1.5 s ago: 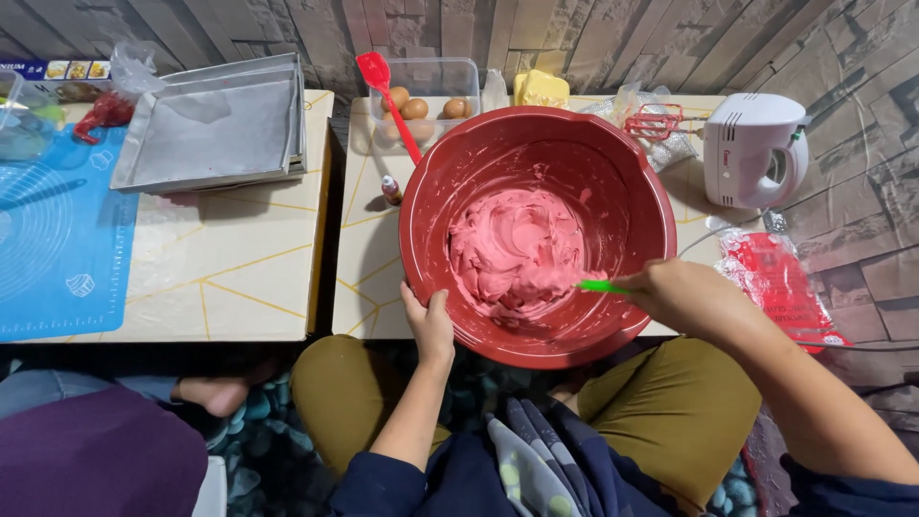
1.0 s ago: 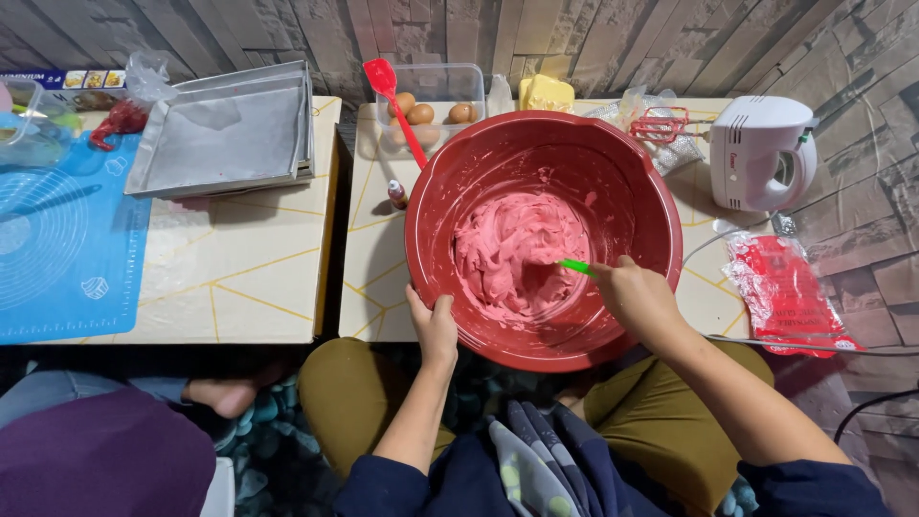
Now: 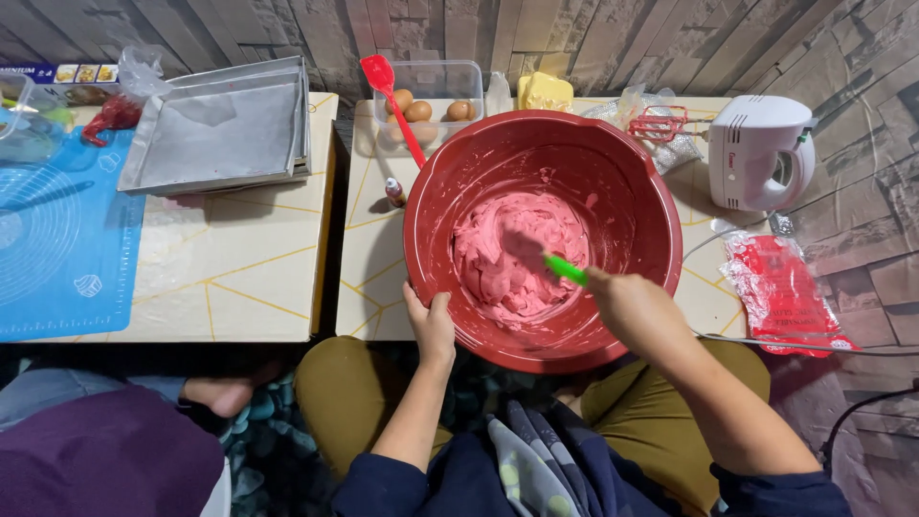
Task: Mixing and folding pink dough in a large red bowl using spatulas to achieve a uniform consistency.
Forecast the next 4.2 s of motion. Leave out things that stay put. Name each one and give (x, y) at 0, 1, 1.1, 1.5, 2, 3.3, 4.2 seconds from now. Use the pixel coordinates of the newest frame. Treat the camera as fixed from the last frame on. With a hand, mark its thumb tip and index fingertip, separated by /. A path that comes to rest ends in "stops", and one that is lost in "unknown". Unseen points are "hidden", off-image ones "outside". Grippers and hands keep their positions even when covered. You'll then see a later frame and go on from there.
green silicone spatula: (557, 264) (557, 286) (587, 284) (595, 266) (593, 221) (583, 240) (575, 259)
left hand: (452, 287)/(411, 274) (452, 287)/(411, 273) (452, 288)/(411, 273) (452, 289)/(409, 275) (452, 288)/(408, 274) (451, 282)/(407, 268) (441, 274)/(403, 255)
right hand: (601, 294)/(587, 284) (590, 302)/(584, 301) (621, 295)/(620, 296) (628, 285)/(622, 276) (628, 247)/(617, 234) (617, 261)/(618, 257) (613, 282)/(599, 269)

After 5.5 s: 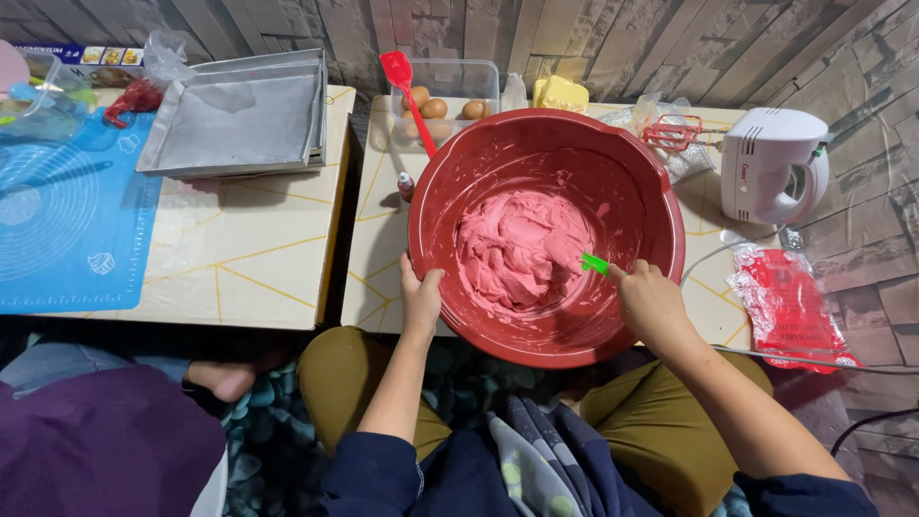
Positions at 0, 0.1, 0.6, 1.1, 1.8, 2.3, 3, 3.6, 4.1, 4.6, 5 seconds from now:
green silicone spatula: (593, 263) (592, 257) (601, 206) (564, 190) (538, 240) (614, 193) (538, 313) (555, 233) (559, 312) (514, 256) (583, 245)
right hand: (631, 292)/(612, 273) (626, 284)/(612, 264) (634, 226)/(623, 212) (594, 192)/(582, 185) (568, 236)/(550, 235) (646, 195)/(633, 184) (574, 323)/(573, 325) (591, 250)/(589, 239) (600, 318)/(597, 316) (544, 273)/(545, 273) (624, 261)/(618, 259)

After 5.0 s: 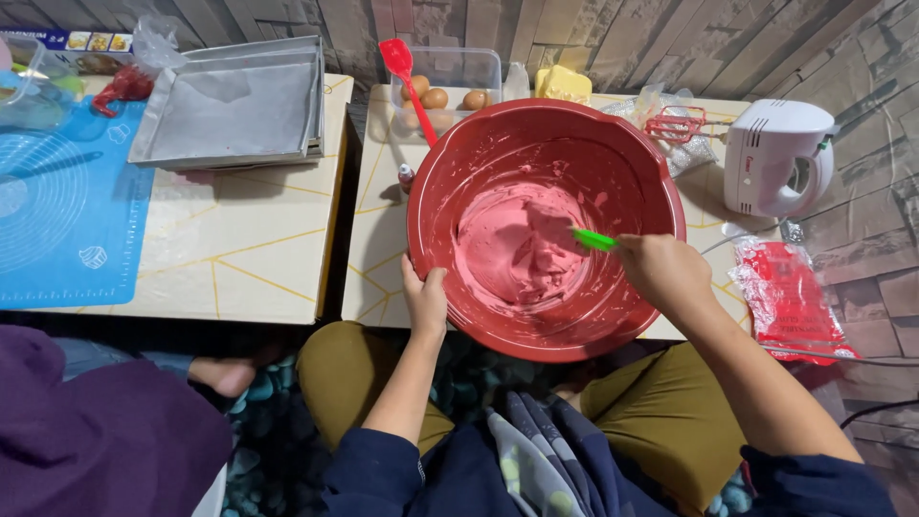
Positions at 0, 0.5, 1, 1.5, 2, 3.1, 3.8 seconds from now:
large red mixing bowl: (546, 230) (562, 240) (567, 248) (576, 246) (588, 249) (577, 235) (563, 231)
green silicone spatula: (587, 237) (505, 267) (566, 283) (511, 261) (558, 263) (540, 271) (527, 227)
pink dough: (523, 244) (535, 243) (539, 256) (549, 252) (555, 259) (549, 246) (542, 251)
left hand: (450, 266)/(414, 243) (494, 313)/(447, 312) (440, 211)/(428, 200) (466, 237)/(445, 217) (458, 263)/(435, 251) (446, 260)/(427, 249) (457, 228)/(433, 215)
right hand: (629, 253)/(622, 250) (532, 280)/(533, 283) (611, 297)/(613, 305) (528, 280)/(534, 284) (598, 283)/(600, 287) (573, 283)/(581, 294) (554, 247)/(555, 250)

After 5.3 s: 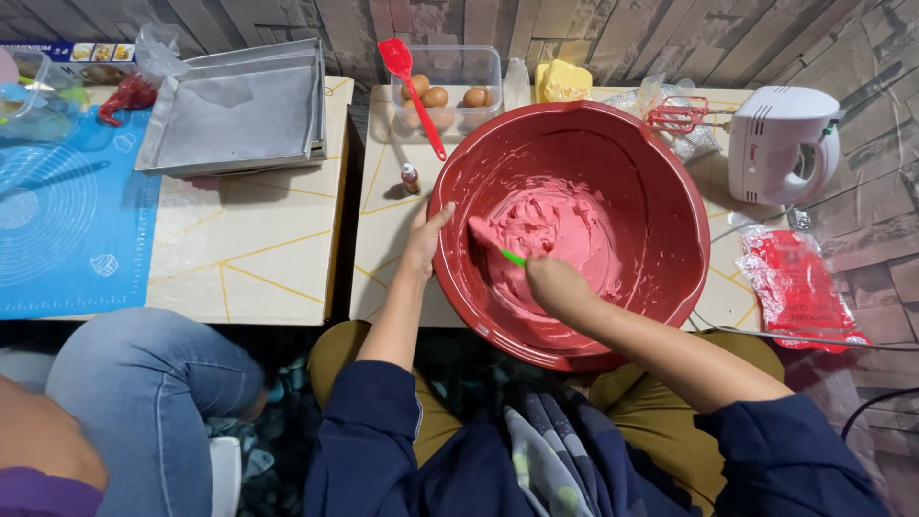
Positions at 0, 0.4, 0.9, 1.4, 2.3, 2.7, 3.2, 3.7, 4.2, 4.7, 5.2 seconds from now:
large red mixing bowl: (569, 236) (566, 220) (568, 222) (570, 215) (573, 239) (568, 236) (563, 225) (561, 224) (570, 235) (568, 240) (561, 225)
green silicone spatula: (511, 257) (518, 237) (507, 267) (538, 241) (532, 241) (505, 265) (531, 242) (525, 231) (524, 229) (504, 261) (538, 283)
pink dough: (553, 240) (541, 220) (545, 228) (541, 225) (542, 247) (540, 240) (535, 233) (533, 236) (537, 250) (544, 244) (536, 240)
left hand: (456, 201)/(441, 188) (497, 310)/(461, 310) (416, 195)/(436, 198) (439, 273)/(433, 269) (460, 318)/(442, 303) (458, 198)/(445, 182) (450, 215)/(436, 204) (454, 228)/(438, 214) (507, 326)/(476, 308) (458, 202)/(443, 186) (451, 234)/(436, 225)
right hand: (539, 278)/(537, 278) (545, 255)/(548, 256) (539, 287)/(536, 290) (565, 257)/(568, 262) (557, 261)/(559, 266) (529, 288)/(529, 288) (551, 262)/(554, 267) (552, 250)/(554, 250) (547, 243)/(550, 248) (534, 283)/(531, 284) (573, 289)/(580, 294)

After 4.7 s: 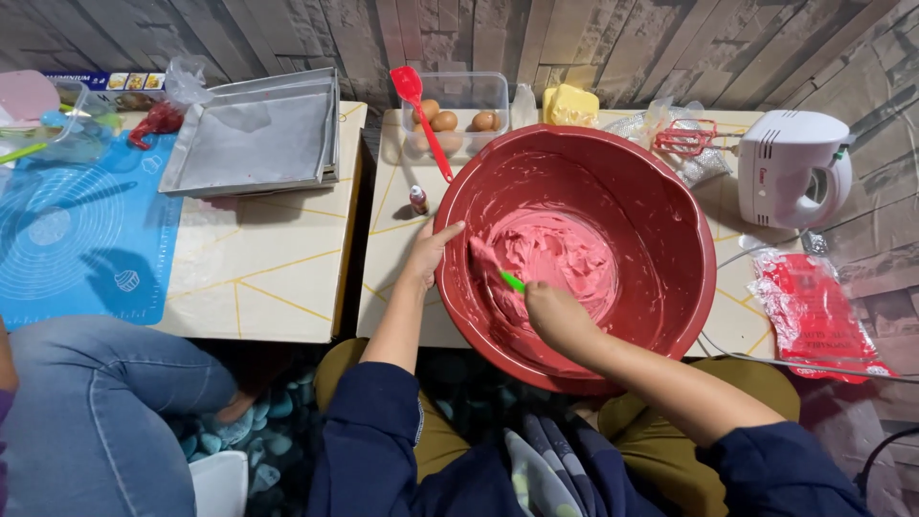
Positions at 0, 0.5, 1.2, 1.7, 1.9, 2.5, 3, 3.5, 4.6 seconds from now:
large red mixing bowl: (574, 260) (567, 245) (571, 261) (565, 256) (556, 249) (555, 254) (550, 253) (555, 254) (555, 242)
green silicone spatula: (511, 280) (544, 303) (539, 301) (541, 230) (565, 270) (555, 248) (566, 277) (580, 280) (558, 272)
pink dough: (551, 263) (542, 260) (544, 271) (537, 270) (531, 267) (532, 270) (532, 267) (537, 269) (534, 258)
left hand: (465, 222)/(451, 205) (457, 253)/(443, 244) (420, 281)/(405, 269) (451, 235)/(433, 216) (447, 247)/(428, 233) (454, 269)/(429, 255) (450, 265)/(426, 253) (457, 272)/(431, 253) (488, 283)/(498, 275)
right hand: (541, 302)/(538, 303) (579, 310)/(586, 315) (566, 316)/(572, 322) (559, 248)/(568, 249) (595, 278)/(597, 279) (587, 260)/(589, 267) (604, 292)/(594, 289) (619, 284)/(611, 276) (572, 279)/(570, 268)

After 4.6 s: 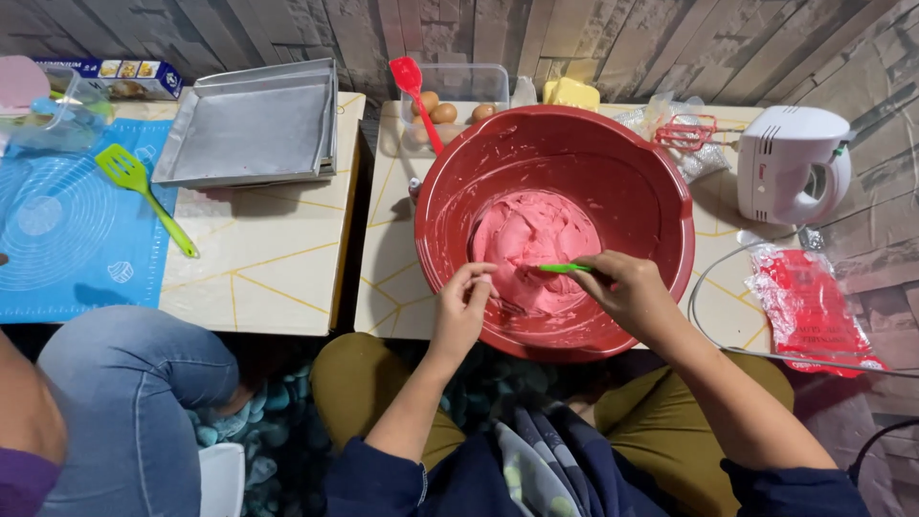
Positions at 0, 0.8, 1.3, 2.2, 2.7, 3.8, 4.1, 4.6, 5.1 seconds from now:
green silicone spatula: (559, 267) (502, 300) (473, 271) (471, 263) (467, 266) (502, 274) (498, 260) (500, 272) (505, 270)
red silicone spatula: (421, 106) (421, 106) (421, 106) (418, 107) (408, 25) (598, 246) (570, 282) (561, 271) (582, 235)
left hand: (488, 278)/(499, 270) (486, 338)/(497, 327) (452, 299)/(452, 277) (455, 296)/(458, 283) (461, 294)/(455, 274) (487, 294)/(490, 305) (485, 290)/(494, 287) (479, 302)/(492, 301) (478, 309)/(491, 314)
right hand: (572, 274)/(570, 262) (608, 269)/(603, 256) (574, 173)/(583, 176) (437, 142)/(443, 123) (462, 104)/(458, 94) (629, 308)/(621, 288) (623, 332)/(609, 309) (627, 316)/(611, 298) (644, 290)/(631, 270)

